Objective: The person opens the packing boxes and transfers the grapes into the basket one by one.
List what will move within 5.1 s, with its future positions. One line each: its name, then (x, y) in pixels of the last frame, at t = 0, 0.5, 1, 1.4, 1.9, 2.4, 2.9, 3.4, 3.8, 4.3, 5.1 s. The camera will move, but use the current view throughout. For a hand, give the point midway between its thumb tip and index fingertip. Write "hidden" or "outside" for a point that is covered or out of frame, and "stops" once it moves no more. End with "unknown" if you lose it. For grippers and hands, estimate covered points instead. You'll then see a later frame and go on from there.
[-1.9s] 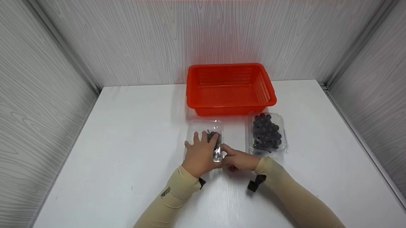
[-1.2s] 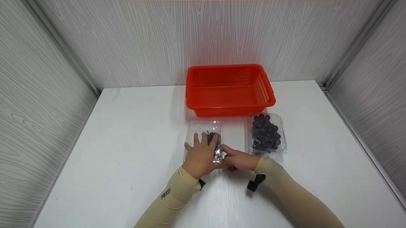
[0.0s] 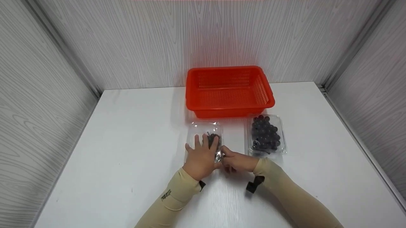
left hand: (216, 148) (217, 149) (217, 149) (217, 150) (219, 146) (221, 143) (222, 144) (221, 143) (221, 144) (220, 142) (218, 135)
right hand: (217, 155) (218, 156) (218, 152) (219, 154) (220, 151) stops

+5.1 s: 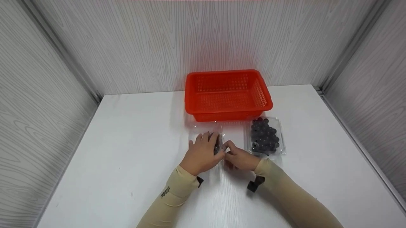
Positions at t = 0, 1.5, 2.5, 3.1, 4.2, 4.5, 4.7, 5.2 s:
left hand: (217, 137) (213, 134) (217, 147) (217, 151) (224, 148) (223, 146) (223, 147) (220, 142)

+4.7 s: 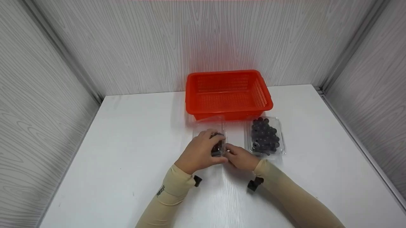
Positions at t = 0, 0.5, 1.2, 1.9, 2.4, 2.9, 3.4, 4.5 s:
left hand: (224, 146) (221, 141) (213, 134) (206, 128) (197, 129) (186, 127) (170, 128) (191, 138)

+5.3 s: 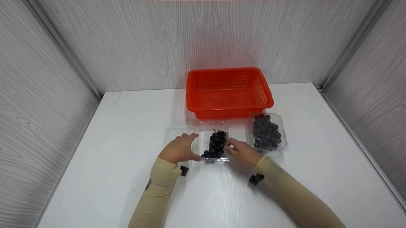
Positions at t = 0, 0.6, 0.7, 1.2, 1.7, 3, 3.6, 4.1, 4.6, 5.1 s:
left hand: (197, 144) (199, 146) (199, 146) (201, 148) (201, 148) (203, 150) stops

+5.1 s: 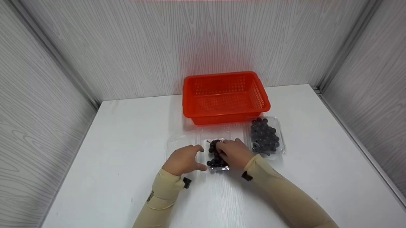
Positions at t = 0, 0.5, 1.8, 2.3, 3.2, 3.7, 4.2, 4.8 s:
small bunch of dark grapes: (217, 154) (219, 155) (219, 155) (218, 151) (218, 144) (218, 139) (219, 136) (220, 134)
right hand: (217, 151) (219, 149) (218, 148) (218, 144) (220, 138) (221, 134) (222, 131) (223, 128)

